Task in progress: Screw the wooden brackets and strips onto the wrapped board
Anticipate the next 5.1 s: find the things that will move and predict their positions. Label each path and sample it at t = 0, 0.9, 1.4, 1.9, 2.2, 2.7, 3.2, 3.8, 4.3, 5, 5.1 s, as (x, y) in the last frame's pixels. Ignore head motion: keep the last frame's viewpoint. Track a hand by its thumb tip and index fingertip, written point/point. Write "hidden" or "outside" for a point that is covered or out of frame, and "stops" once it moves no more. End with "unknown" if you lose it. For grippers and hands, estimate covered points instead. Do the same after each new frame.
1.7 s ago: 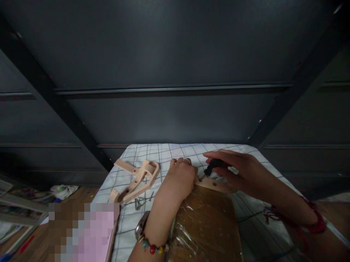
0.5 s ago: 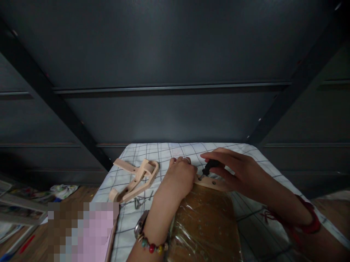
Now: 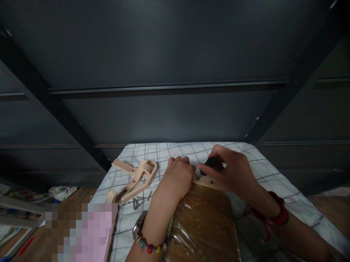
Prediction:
left hand: (190, 173)/(192, 176) (216, 218)/(207, 185) (220, 215)/(205, 183) (222, 213)/(205, 184) (219, 212)/(205, 184) (212, 206)/(206, 184) (210, 203)/(204, 186) (204, 202)/(204, 186) stops
right hand: (198, 163)/(214, 165) (208, 163)/(200, 157) (198, 164)/(208, 162) (208, 168)/(194, 161) (207, 166)/(204, 161) (203, 161)/(208, 158) (213, 159)/(201, 154) (202, 164)/(212, 161) (211, 161)/(201, 155) (202, 163)/(215, 165) (202, 163)/(215, 166)

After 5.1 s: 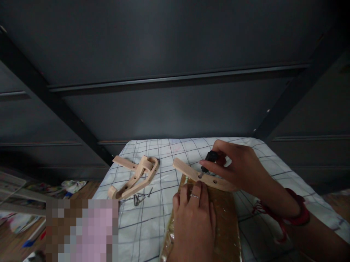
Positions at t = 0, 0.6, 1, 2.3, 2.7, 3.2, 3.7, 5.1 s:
right hand: (202, 161)/(217, 164) (207, 169)/(199, 161) (205, 162)/(207, 157) (201, 161)/(215, 161) (210, 167)/(201, 161) (207, 165)/(211, 160) (202, 161)/(201, 156) (217, 159)/(202, 151)

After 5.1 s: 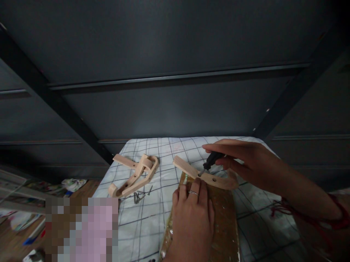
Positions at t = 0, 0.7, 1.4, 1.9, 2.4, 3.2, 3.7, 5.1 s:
right hand: (217, 157)/(202, 149) (207, 155)/(207, 151) (213, 161)/(200, 157) (209, 163)/(210, 159) (204, 159)/(208, 161) (203, 160)/(214, 163) (210, 167)/(201, 163) (214, 163)/(200, 158)

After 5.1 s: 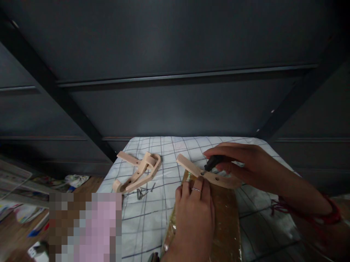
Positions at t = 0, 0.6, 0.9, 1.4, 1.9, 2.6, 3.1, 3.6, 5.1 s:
black-handled screwdriver: (212, 162) (214, 159) (213, 157) (214, 161) (214, 155) (214, 161) stops
right hand: (218, 161)/(204, 156) (207, 159)/(220, 162) (208, 158)/(206, 155) (212, 166)/(210, 160) (207, 156)/(210, 154) (210, 166)/(211, 160) (203, 162)/(205, 156) (213, 160)/(205, 155) (208, 161)/(213, 159)

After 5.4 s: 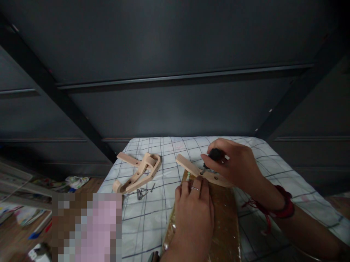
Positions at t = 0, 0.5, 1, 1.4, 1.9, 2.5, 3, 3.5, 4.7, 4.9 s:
black-handled screwdriver: (212, 157) (211, 161) (211, 159) (210, 163) (215, 157) (212, 160) (212, 159) (217, 170) (209, 159) (207, 158)
right hand: (202, 155)/(212, 160) (215, 162)/(205, 155) (204, 159)/(210, 158) (214, 164)/(200, 156) (208, 157)/(217, 160) (218, 161)/(206, 157) (205, 161)/(214, 159) (215, 176)/(207, 171) (203, 160)/(212, 159) (202, 160)/(204, 154)

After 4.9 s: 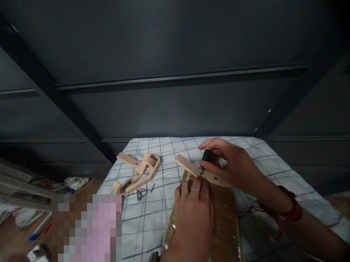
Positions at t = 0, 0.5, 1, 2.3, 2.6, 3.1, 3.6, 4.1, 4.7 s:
black-handled screwdriver: (207, 158) (212, 159) (212, 160) (209, 160) (209, 158) (211, 156) (222, 150) (276, 146) (312, 113)
left hand: (205, 195)/(207, 182) (205, 196)/(206, 181) (205, 196)/(206, 181) (205, 196)/(206, 180) (204, 196)/(206, 182) (204, 196)/(206, 182) (205, 196)/(208, 175) (208, 203)/(213, 184) (201, 177)/(200, 175)
right hand: (201, 160)/(204, 154) (211, 163)/(207, 157) (205, 164)/(207, 165) (208, 164)/(199, 156) (203, 162)/(205, 158) (197, 158)/(216, 158) (211, 150)/(218, 147) (266, 143)/(271, 137) (309, 108)/(305, 96)

